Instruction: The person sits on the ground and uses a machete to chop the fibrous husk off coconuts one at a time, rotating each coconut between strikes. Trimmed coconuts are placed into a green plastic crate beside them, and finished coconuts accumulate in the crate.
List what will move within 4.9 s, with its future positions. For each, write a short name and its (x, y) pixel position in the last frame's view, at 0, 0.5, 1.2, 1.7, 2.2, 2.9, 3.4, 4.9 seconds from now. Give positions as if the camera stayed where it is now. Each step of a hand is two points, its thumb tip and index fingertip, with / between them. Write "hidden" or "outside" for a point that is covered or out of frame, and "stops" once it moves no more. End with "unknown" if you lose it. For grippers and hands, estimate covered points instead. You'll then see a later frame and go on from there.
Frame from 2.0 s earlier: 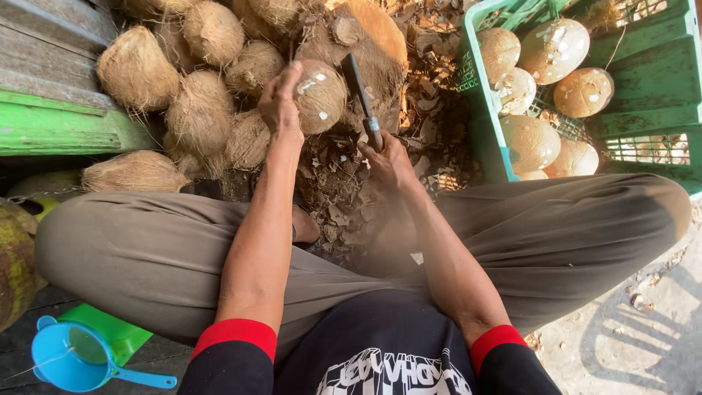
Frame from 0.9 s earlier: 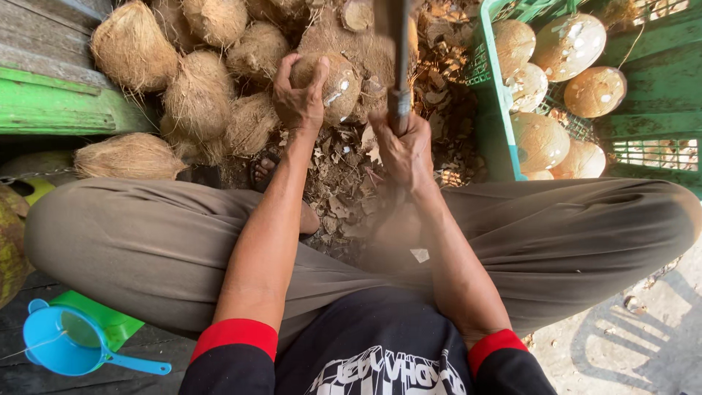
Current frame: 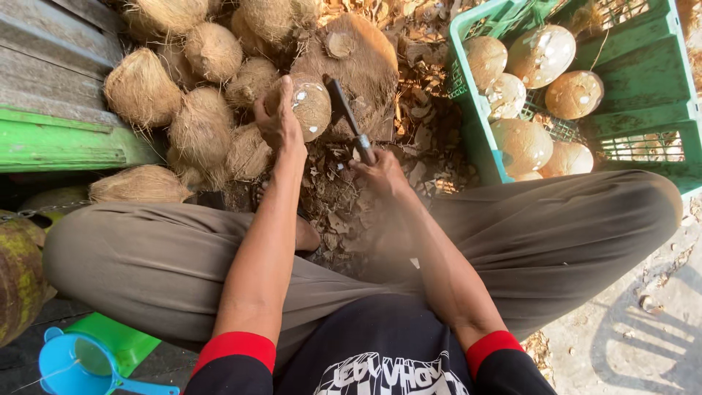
partly shelled brown coconut: (298, 108) (313, 103) (311, 105) (309, 109) (304, 107) (314, 108) stops
dark-bladed machete: (351, 121) (367, 91) (411, 78) (349, 112) (375, 94) (361, 108) (398, 76) (355, 116)
left hand: (285, 79)/(269, 90) (303, 53)/(302, 70) (300, 64)/(299, 89) (295, 72)/(299, 93) (298, 74)/(285, 85) (311, 65)/(306, 83) (308, 70)/(306, 87) (304, 82)/(300, 83)
right hand: (354, 162)/(359, 162) (362, 142)/(366, 153) (364, 128)/(373, 152) (352, 152)/(353, 158) (363, 145)/(375, 157) (357, 152)/(370, 167) (370, 140)/(375, 158) (353, 158)/(365, 168)

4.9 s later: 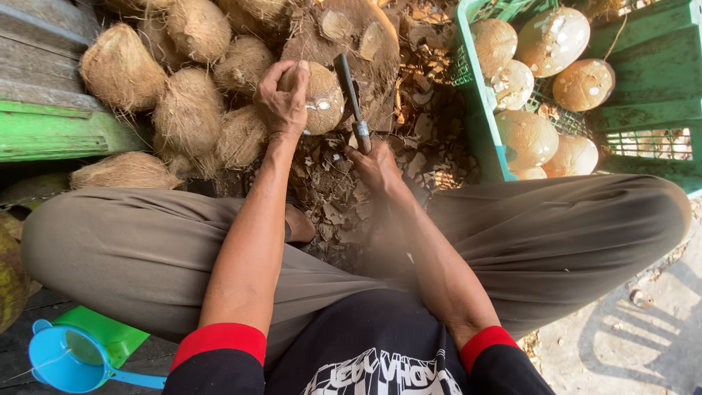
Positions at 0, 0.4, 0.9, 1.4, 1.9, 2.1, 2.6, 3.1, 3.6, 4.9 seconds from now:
partly shelled brown coconut: (310, 98) (300, 105) (305, 98) (312, 92) (316, 92) (317, 95) (310, 94) (308, 101) (300, 100) (301, 108)
dark-bladed machete: (353, 103) (349, 102) (391, 70) (373, 70) (403, 64) (361, 84) (361, 96) (345, 100) (340, 99) (347, 109)
left hand: (299, 66)/(296, 67) (312, 83)/(281, 78) (304, 66)/(284, 58) (300, 49)/(301, 60) (306, 54)/(306, 64) (307, 53)/(306, 66) (294, 54)/(298, 69) (294, 54)/(292, 61) (286, 48)/(288, 59) (287, 58)/(280, 81)
right hand: (350, 147)/(363, 158) (355, 149)/(362, 156) (377, 121)/(387, 132) (368, 136)/(370, 146) (367, 124)/(376, 145) (353, 135)/(362, 151) (357, 144)/(365, 149) (354, 146)/(358, 158) (348, 139)/(359, 156) (349, 154)/(359, 167)

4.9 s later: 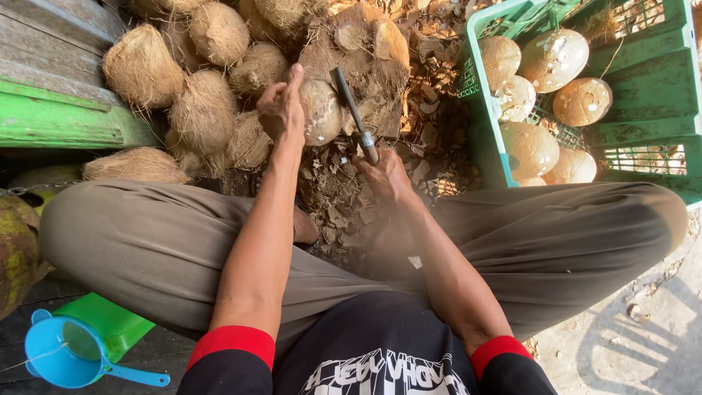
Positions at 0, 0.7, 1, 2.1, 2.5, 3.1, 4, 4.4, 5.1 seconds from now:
dark-bladed machete: (354, 114) (360, 105) (338, 113) (366, 97) (354, 113) (361, 106) (345, 107) (339, 106) (393, 88)
left hand: (298, 62)/(290, 85) (294, 75)/(291, 92) (292, 76)/(282, 101) (297, 64)/(299, 79) (295, 65)/(299, 79) (287, 69)/(269, 83) (290, 72)/(270, 72) (289, 71)/(278, 76) (314, 64)/(305, 68)
right hand: (354, 157)/(363, 171) (350, 154)/(358, 167) (345, 158)/(354, 173) (360, 145)/(369, 160) (351, 163)/(358, 172) (359, 153)/(368, 158) (342, 154)/(348, 158) (340, 152)/(356, 160) (367, 140)/(379, 158)

